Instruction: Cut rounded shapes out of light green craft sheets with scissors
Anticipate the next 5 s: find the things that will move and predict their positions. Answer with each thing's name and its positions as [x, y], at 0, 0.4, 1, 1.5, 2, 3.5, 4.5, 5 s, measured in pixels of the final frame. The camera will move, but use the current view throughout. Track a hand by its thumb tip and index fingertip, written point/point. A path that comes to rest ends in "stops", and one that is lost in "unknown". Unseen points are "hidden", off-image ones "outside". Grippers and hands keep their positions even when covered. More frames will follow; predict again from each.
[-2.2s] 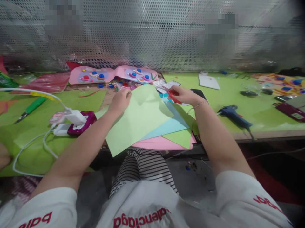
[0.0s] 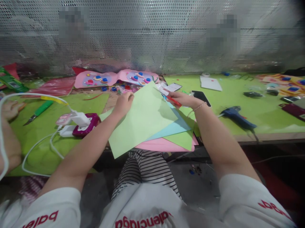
light green craft sheet: [141, 118] [141, 118] [142, 120] [143, 122] [143, 124] [143, 127] stops
left hand: [133, 96]/[135, 97] [134, 97]/[135, 98] [135, 98]/[137, 99] [136, 99]/[138, 101] [138, 100]/[139, 101] [141, 102]/[143, 104] stops
right hand: [164, 101]/[170, 102] [165, 101]/[170, 101] [164, 102]/[169, 102] [166, 102]/[171, 102] [167, 103]/[171, 103] [169, 106]/[171, 104] stops

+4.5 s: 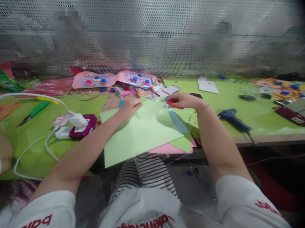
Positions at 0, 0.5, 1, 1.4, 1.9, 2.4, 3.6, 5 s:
light green craft sheet: [142, 129] [141, 130] [142, 130] [142, 130] [142, 123] [146, 119] [147, 119] [151, 116]
red-handled scissors: [169, 103] [168, 102] [168, 102] [168, 102] [172, 93] [178, 87] [170, 94] [173, 90]
left hand: [141, 105]/[143, 106] [142, 105]/[143, 106] [141, 105]/[143, 107] [141, 105]/[142, 106] [135, 99]/[137, 100] [132, 98]/[133, 98] [133, 101]/[135, 100] [133, 100]/[131, 96]
right hand: [167, 107]/[167, 104] [167, 107]/[167, 104] [167, 107]/[167, 104] [167, 107]/[166, 103] [169, 95]/[171, 94] [174, 89]/[175, 89] [169, 98]/[170, 97] [164, 96]/[172, 91]

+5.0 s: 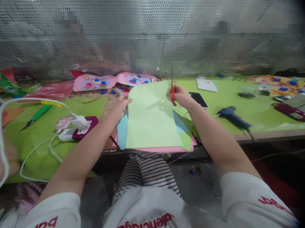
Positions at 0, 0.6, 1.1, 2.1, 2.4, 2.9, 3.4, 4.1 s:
light green craft sheet: [152, 116] [154, 128] [151, 126] [152, 128] [152, 128] [152, 128] [151, 130] [150, 131]
red-handled scissors: [173, 90] [163, 95] [169, 94] [165, 100] stops
left hand: [133, 100]/[131, 97] [133, 102]/[137, 101] [127, 99]/[130, 98] [129, 98]/[131, 99] stops
right hand: [163, 96]/[171, 91] [156, 104]/[163, 97] [168, 98]/[173, 97] [160, 102]/[167, 104] stops

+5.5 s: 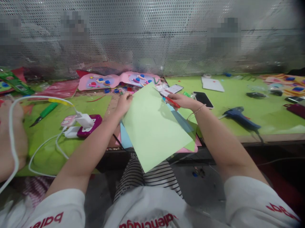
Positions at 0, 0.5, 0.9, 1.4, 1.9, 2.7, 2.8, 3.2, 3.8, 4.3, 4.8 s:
light green craft sheet: [154, 125] [154, 129] [153, 129] [152, 131] [151, 133] [148, 137] [148, 138] [147, 139] [146, 140] [154, 131] [155, 124]
red-handled scissors: [168, 98] [168, 99] [168, 99] [169, 99] [169, 100] [171, 103] [171, 103] [170, 104] [169, 105] [171, 97] [169, 98]
left hand: [132, 96]/[133, 97] [133, 97]/[134, 98] [134, 97]/[135, 97] [136, 98]/[137, 99] [136, 98]/[138, 100] [138, 100]/[140, 101] [138, 100]/[140, 102] [139, 101]/[142, 102] [139, 102]/[142, 102] [134, 99]/[136, 99] [132, 97]/[133, 98]
right hand: [163, 102]/[168, 104] [162, 102]/[169, 104] [161, 101]/[169, 103] [162, 102]/[170, 104] [163, 102]/[170, 104] [164, 107]/[171, 107] [164, 108]/[171, 107] [165, 109]/[172, 108] [165, 110]/[171, 110] [166, 100]/[172, 101] [163, 101]/[169, 103]

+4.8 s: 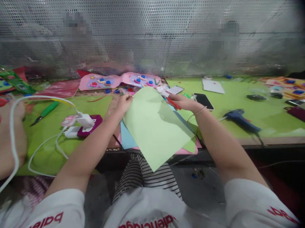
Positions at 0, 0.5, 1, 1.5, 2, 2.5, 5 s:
light green craft sheet: [155, 125] [155, 125] [156, 125] [152, 140] [152, 140] [148, 121] hidden
red-handled scissors: [169, 99] [169, 100] [169, 99] [170, 96] [163, 100] [171, 92] [173, 97]
left hand: [133, 98]/[134, 99] [133, 98]/[134, 98] [133, 98]/[134, 98] [140, 102]/[141, 103] [142, 105]/[142, 104] [137, 98]/[135, 97] unknown
right hand: [164, 102]/[170, 104] [164, 102]/[169, 104] [164, 101]/[169, 103] [162, 100]/[168, 98] [160, 107]/[165, 103] [163, 98]/[170, 95] [171, 99]/[174, 100]

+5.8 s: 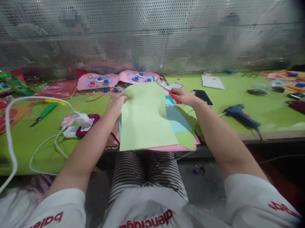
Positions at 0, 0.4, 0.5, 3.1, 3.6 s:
right hand: [169, 96]/[172, 98] [168, 96]/[171, 98] [167, 96]/[171, 98] [171, 91]/[173, 95] [162, 96]/[169, 92]

